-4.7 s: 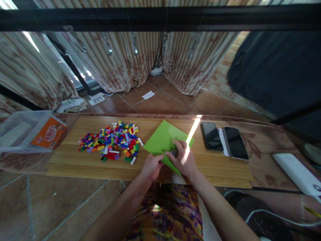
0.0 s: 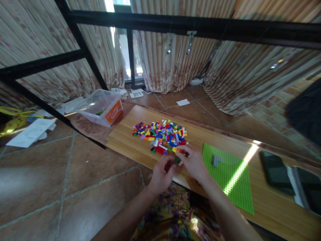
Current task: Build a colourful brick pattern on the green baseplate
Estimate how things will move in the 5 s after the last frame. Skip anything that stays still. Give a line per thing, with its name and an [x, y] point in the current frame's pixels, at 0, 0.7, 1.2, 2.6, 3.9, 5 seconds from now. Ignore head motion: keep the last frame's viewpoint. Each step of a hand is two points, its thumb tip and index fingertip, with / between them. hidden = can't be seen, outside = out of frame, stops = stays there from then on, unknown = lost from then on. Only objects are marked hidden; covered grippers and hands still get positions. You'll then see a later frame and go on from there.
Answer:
small lilac brick: [166, 153] [166, 153] hidden [225, 158] [221, 157] [225, 159]
left hand: [175, 165]/[177, 160] [166, 147]/[166, 149] [158, 144]/[157, 140] [214, 160]/[218, 149] [218, 164]/[223, 159] [212, 182]/[213, 172]
right hand: [177, 152]/[175, 150] [178, 153]/[176, 149] [166, 154]/[163, 154] [226, 161]/[225, 156] [224, 159]/[220, 157] [212, 165]/[206, 160]

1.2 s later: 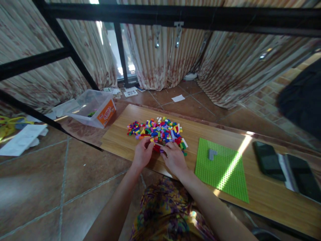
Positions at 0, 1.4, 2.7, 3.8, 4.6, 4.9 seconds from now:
dark green brick: hidden hidden hidden hidden [202, 154] [224, 152]
left hand: [154, 142]/[153, 138] [210, 154]/[213, 143] [214, 158]/[218, 152] [208, 176]/[209, 166] unknown
right hand: [162, 152]/[159, 151] [221, 154]/[220, 150] [219, 152]/[216, 150] [208, 159]/[202, 155] [204, 156]/[202, 154] [226, 155]/[224, 154]

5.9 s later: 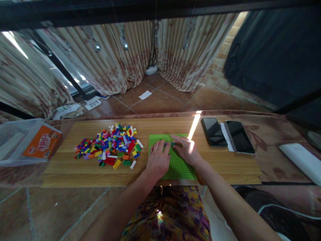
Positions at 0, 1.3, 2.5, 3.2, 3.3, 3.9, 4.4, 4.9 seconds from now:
left hand: [170, 155]/[170, 144] [169, 156]/[171, 145] [157, 151]/[157, 139] [158, 152]/[159, 140] [159, 152]/[160, 140] [162, 155]/[161, 140] [161, 153]/[160, 140] [157, 153]/[155, 139]
right hand: [174, 146]/[170, 136] [174, 145]/[169, 136] [169, 123]/[166, 119] [164, 127]/[160, 125] [164, 127]/[161, 125] [173, 123]/[170, 122] [174, 146]/[171, 144] [181, 140]/[181, 135]

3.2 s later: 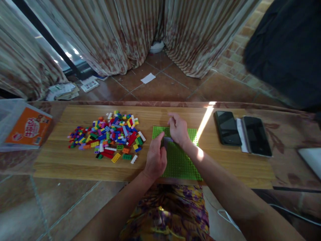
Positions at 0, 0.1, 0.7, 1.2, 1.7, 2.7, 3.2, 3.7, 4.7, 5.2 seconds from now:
left hand: [162, 147]/[164, 134] [163, 148]/[165, 134] [166, 151]/[167, 134] [165, 148]/[165, 134] [161, 148]/[159, 132] [163, 142]/[161, 129] [115, 177]/[114, 166] [106, 177]/[105, 166] [115, 169]/[117, 159] [115, 170]/[117, 160]
right hand: [171, 118]/[166, 115] [171, 118]/[166, 116] [183, 115]/[179, 113] [180, 141]/[177, 139] [191, 136]/[190, 129] [187, 142]/[189, 128] [143, 165]/[140, 158] [131, 163]/[133, 156] [119, 145]/[118, 141] [126, 144]/[124, 143]

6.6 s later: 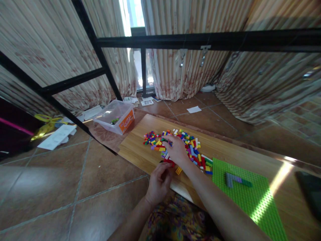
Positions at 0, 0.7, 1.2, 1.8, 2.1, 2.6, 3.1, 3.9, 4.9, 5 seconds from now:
small dark green brick: hidden [179, 164] [183, 186] [163, 162] stops
small purple brick: hidden hidden hidden hidden hidden [160, 153] [176, 160] [190, 184] [199, 161] [220, 177]
left hand: [170, 173]/[173, 166] [180, 170]/[180, 162] [185, 189]/[185, 183] [157, 155]/[158, 150] [153, 151]/[155, 144] [162, 155]/[161, 150] [176, 163]/[176, 159] [193, 187]/[193, 186] [178, 156]/[181, 151] [179, 156]/[182, 151]
right hand: [164, 143]/[161, 140] [184, 169]/[179, 163] [187, 187]/[183, 182] [184, 159]/[180, 155] [183, 157]/[180, 154] [174, 158]/[172, 152] [180, 165]/[178, 158] [196, 185]/[192, 183] [199, 163]/[197, 157] [212, 175]/[209, 169]

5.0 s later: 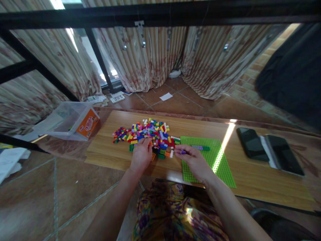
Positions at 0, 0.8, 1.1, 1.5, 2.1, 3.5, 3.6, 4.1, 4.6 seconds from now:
small purple brick: [183, 152] [198, 159] [196, 157] stops
left hand: [149, 146]/[152, 140] [187, 164]/[190, 158] [189, 163]/[193, 157] [189, 164]/[193, 157] stops
right hand: [177, 153]/[175, 148] [196, 160]/[194, 156] [194, 159]/[194, 158] [197, 157]/[194, 158] [198, 155]/[196, 158] stops

